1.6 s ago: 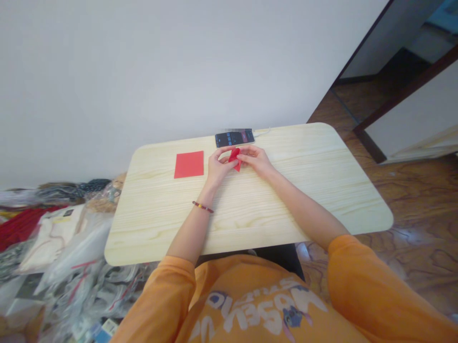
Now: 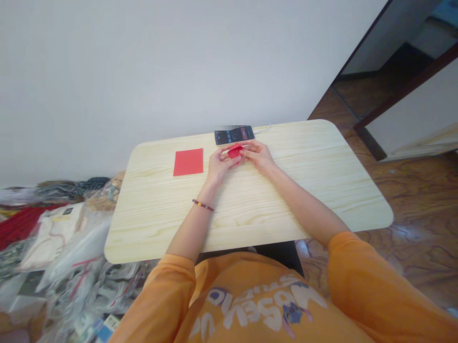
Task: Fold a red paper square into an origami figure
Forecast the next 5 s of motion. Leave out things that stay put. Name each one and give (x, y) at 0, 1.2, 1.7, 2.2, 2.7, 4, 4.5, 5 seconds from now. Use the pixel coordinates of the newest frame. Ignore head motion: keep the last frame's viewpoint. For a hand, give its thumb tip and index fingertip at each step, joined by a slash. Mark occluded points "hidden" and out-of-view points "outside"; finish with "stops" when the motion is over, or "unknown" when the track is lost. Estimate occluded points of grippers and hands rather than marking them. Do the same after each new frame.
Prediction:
partly folded red origami paper: (235, 152) (235, 151) (236, 152) (237, 151) (238, 150) (235, 148) (237, 146) (242, 141)
right hand: (239, 152)/(240, 145) (239, 152)/(241, 147) (239, 151)/(243, 147) (241, 150)/(246, 146) (241, 148)/(247, 145) (239, 149)/(246, 146) (240, 145)/(248, 145) (245, 142)/(253, 142)

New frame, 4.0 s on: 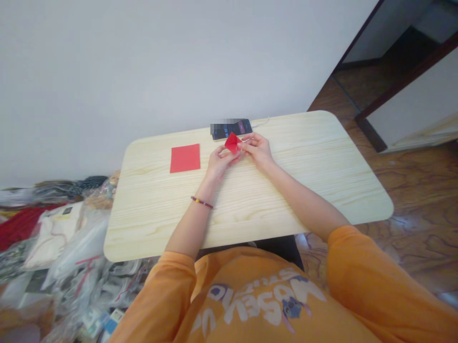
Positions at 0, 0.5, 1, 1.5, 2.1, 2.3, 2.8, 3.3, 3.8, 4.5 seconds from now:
partly folded red origami paper: (233, 143) (234, 140) (239, 135) (237, 136) (234, 139) (234, 139) (229, 143) (231, 143) (231, 143) (238, 136)
right hand: (236, 143)/(243, 141) (238, 140)/(245, 139) (242, 136)/(251, 136) (240, 139)/(248, 138) (238, 142)/(247, 140) (238, 141)/(247, 140) (236, 144)/(240, 137) (238, 145)/(243, 138) (238, 145)/(242, 138) (242, 139)/(250, 134)

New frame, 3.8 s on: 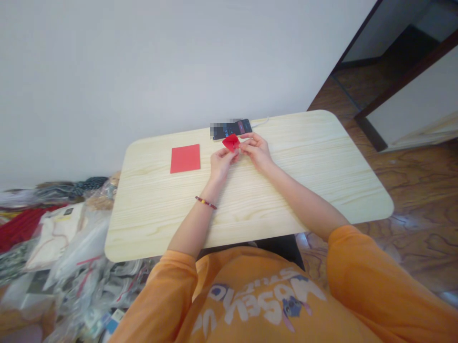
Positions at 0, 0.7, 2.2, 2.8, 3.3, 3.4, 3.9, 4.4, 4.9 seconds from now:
partly folded red origami paper: (231, 143) (238, 136) (230, 149) (234, 150) (235, 151) (236, 151) (236, 152) (238, 153) (239, 155)
left hand: (241, 148)/(237, 150) (241, 150)/(238, 152) (239, 149)/(231, 141) (243, 155)/(236, 143) (244, 153)/(238, 146) (244, 154)/(239, 146) (246, 152)/(240, 151) (247, 153)/(241, 153) (247, 157)/(242, 153)

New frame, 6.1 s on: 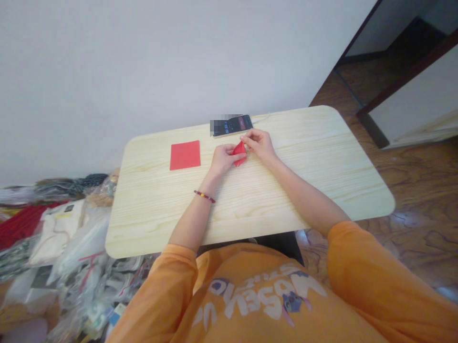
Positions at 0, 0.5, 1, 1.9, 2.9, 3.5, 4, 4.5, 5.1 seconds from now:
left hand: (248, 156)/(243, 151) (248, 155)/(243, 151) (247, 154)/(240, 147) (246, 151)/(238, 144) (242, 151)/(236, 144) (240, 149)/(235, 144) (242, 151)/(237, 146) (243, 152)/(237, 146) (240, 148)/(234, 144)

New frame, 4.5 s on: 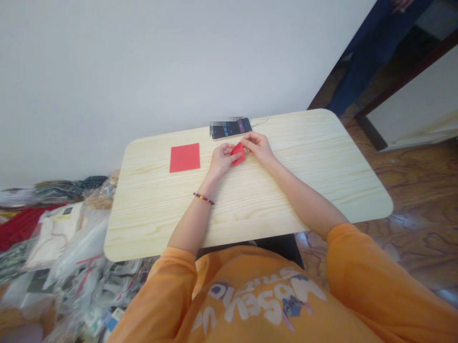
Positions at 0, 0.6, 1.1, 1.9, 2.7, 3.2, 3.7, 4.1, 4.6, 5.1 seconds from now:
partly folded red origami paper: (238, 152) (236, 150) (234, 149) (232, 149) (230, 144) (229, 148) (237, 153) (238, 154) (239, 149) (233, 148)
left hand: (242, 154)/(236, 149) (239, 150)/(233, 146) (238, 148)/(231, 145) (237, 147)/(229, 145) (233, 145)/(232, 144) (236, 148)/(233, 148) (233, 148)/(233, 150) (228, 152)/(228, 154) (227, 145)/(226, 144) (230, 145)/(227, 143)

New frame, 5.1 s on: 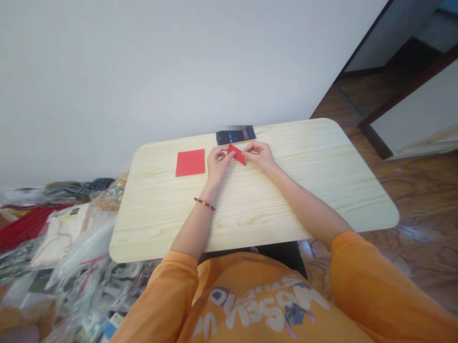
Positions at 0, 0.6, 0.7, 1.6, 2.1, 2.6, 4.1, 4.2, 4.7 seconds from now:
left hand: (234, 152)/(232, 150) (240, 153)/(235, 152) (240, 153)/(235, 152) (237, 151)/(236, 146) (236, 149)/(234, 144) (241, 153)/(236, 143) (241, 155)/(238, 146) (241, 154)/(239, 147) (241, 156)/(242, 151)

